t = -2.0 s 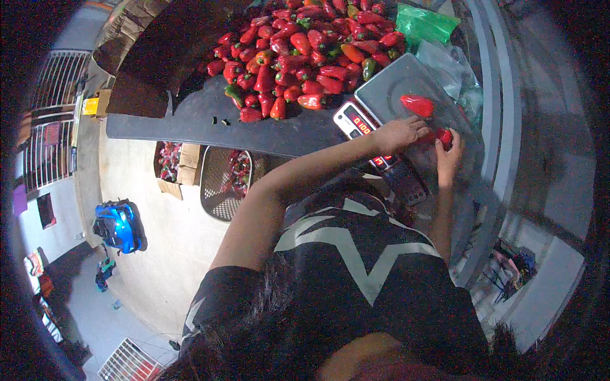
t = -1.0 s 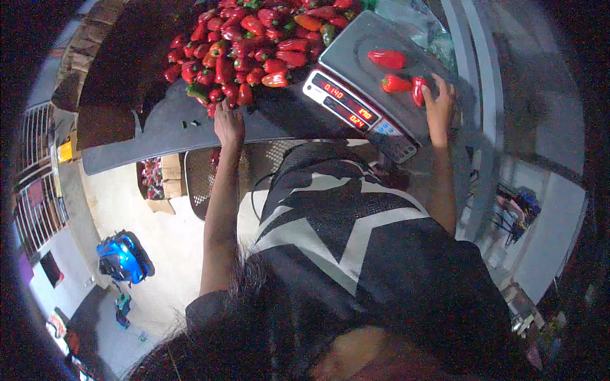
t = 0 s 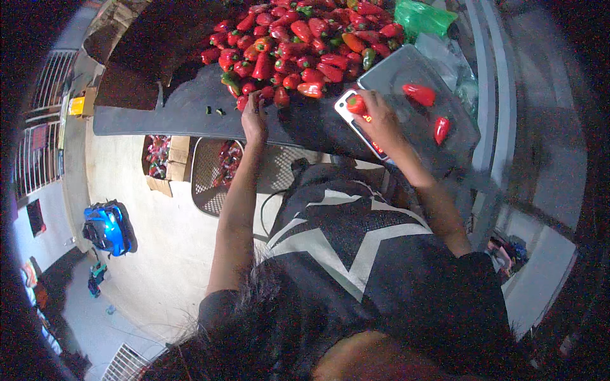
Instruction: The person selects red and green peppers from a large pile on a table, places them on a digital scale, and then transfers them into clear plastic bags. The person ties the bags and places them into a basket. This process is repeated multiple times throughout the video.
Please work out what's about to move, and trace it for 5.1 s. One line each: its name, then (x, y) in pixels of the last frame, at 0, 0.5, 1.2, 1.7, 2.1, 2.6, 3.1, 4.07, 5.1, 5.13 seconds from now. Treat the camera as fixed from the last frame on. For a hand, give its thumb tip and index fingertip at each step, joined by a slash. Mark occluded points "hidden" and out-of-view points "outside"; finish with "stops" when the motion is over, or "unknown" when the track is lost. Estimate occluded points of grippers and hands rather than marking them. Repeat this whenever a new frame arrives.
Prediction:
short orange-red pepper: (356, 104) (322, 78) (343, 85) stops
long red pepper: (266, 94) (266, 107) (275, 107) (278, 98) stops
tapered orange-red pepper: (281, 96) (281, 96) (289, 100) (297, 103) stops
plump red pepper with green stem: hidden hidden hidden hidden hidden hidden (282, 67) (374, 81) (434, 117) (433, 117)
left hand: (261, 100)/(259, 92) (256, 115)/(258, 114) (267, 115)/(265, 113) (273, 106)/(266, 99) (269, 106)/(266, 98) (273, 112)/(268, 102) (273, 111)/(270, 102) (278, 114)/(274, 105) (286, 107)/(284, 96) (286, 107)/(283, 96)
right hand: (357, 115)/(360, 94) (323, 84)/(319, 66) (300, 109)/(290, 95) (309, 104)/(303, 96) (304, 86)/(298, 75) (281, 82)/(279, 76) (284, 76)/(277, 64) (381, 74)/(380, 75) (424, 121)/(440, 110) (423, 121)/(438, 110)

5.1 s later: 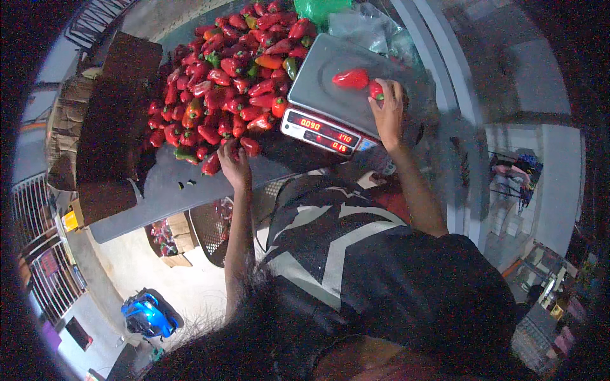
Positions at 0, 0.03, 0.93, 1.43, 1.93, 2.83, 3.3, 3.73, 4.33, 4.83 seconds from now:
large glossy red pepper: (351, 79) (351, 79) (351, 73) (270, 80) (263, 88) stops
green and yellow pepper: (186, 155) (186, 155) (186, 155) (186, 155) (186, 155) (186, 155) (186, 155) (191, 163) (202, 143) (305, 78)
narrow red pepper: hidden hidden hidden hidden hidden (185, 148) (279, 124) (320, 94) (229, 104) hidden
left hand: (241, 149)/(234, 141) (241, 150)/(234, 142) (231, 168)/(224, 161) (237, 172)/(230, 165) (231, 166)/(224, 159) (209, 143)/(202, 138) (233, 154)/(219, 148) (198, 161)/(183, 160) (194, 145)/(196, 138) (309, 85)/(291, 76)
right hand: (370, 98)/(379, 80) (369, 99)/(377, 81) (359, 81)/(349, 64) (281, 82)/(265, 68) (263, 126)/(252, 117) (303, 166)/(298, 159) (273, 109)/(268, 108) (319, 90)/(316, 79) (239, 116)/(230, 107) (346, 79)/(342, 74)

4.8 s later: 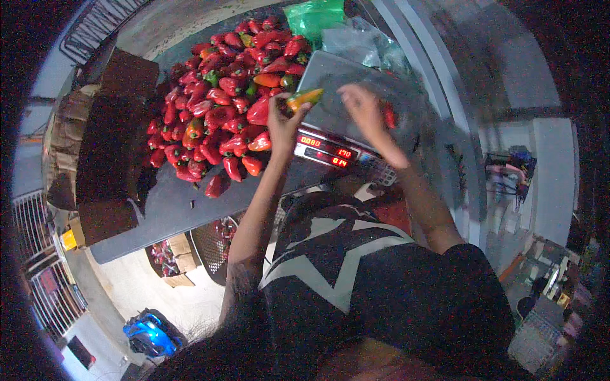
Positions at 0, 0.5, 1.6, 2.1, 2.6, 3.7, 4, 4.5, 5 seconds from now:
green and yellow pepper: (305, 99) (348, 97) stops
clear plastic bag: hidden (365, 52) (347, 50) (344, 25) (306, 59) (315, 66) (342, 48) (359, 39) (339, 40)
left hand: (308, 105)/(290, 97) (338, 103)/(321, 96) (307, 118)/(304, 114) (314, 103)/(309, 97) (311, 67)/(308, 68) (303, 64)/(301, 69) (326, 44)/(325, 45) (347, 33)/(340, 36) (299, 27)/(305, 36)
right hand: (343, 97)/(340, 93) (376, 39)/(382, 29) (349, 37)/(354, 37) (349, 18)/(350, 19) (310, 63)/(305, 57) (334, 29)/(326, 32) (346, 36)/(345, 36) (365, 13)/(365, 21) (354, 25)/(348, 25)

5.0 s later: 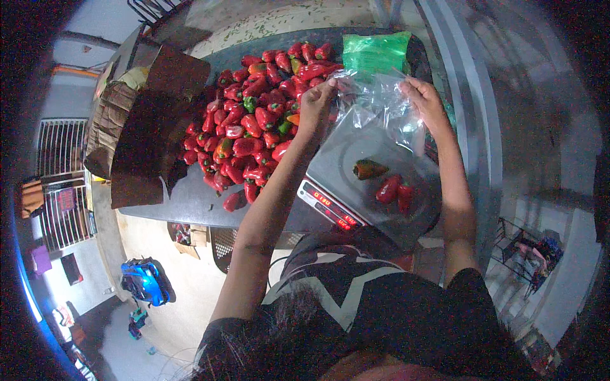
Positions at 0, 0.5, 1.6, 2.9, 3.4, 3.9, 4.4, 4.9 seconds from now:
green and yellow pepper: (370, 170) (370, 170) (370, 170) (367, 162) (331, 147) hidden hidden hidden
clear plastic bag: (376, 105) (371, 105) (413, 88) (247, 240) (248, 238) (258, 246) (251, 243) (229, 260)
left hand: (335, 81)/(341, 91) (320, 81)/(323, 87) (357, 75)/(354, 72) (227, 247)/(234, 254) (246, 252)/(248, 254) (263, 244)/(261, 236) (232, 246)/(235, 247) (217, 256)/(223, 259)
right hand: (400, 88)/(396, 84) (400, 79)/(395, 77) (477, 74)/(473, 72) (386, 163)/(373, 142) (345, 151)/(330, 130) (271, 191)/(251, 173) (257, 230)/(259, 224) (224, 250)/(228, 248)

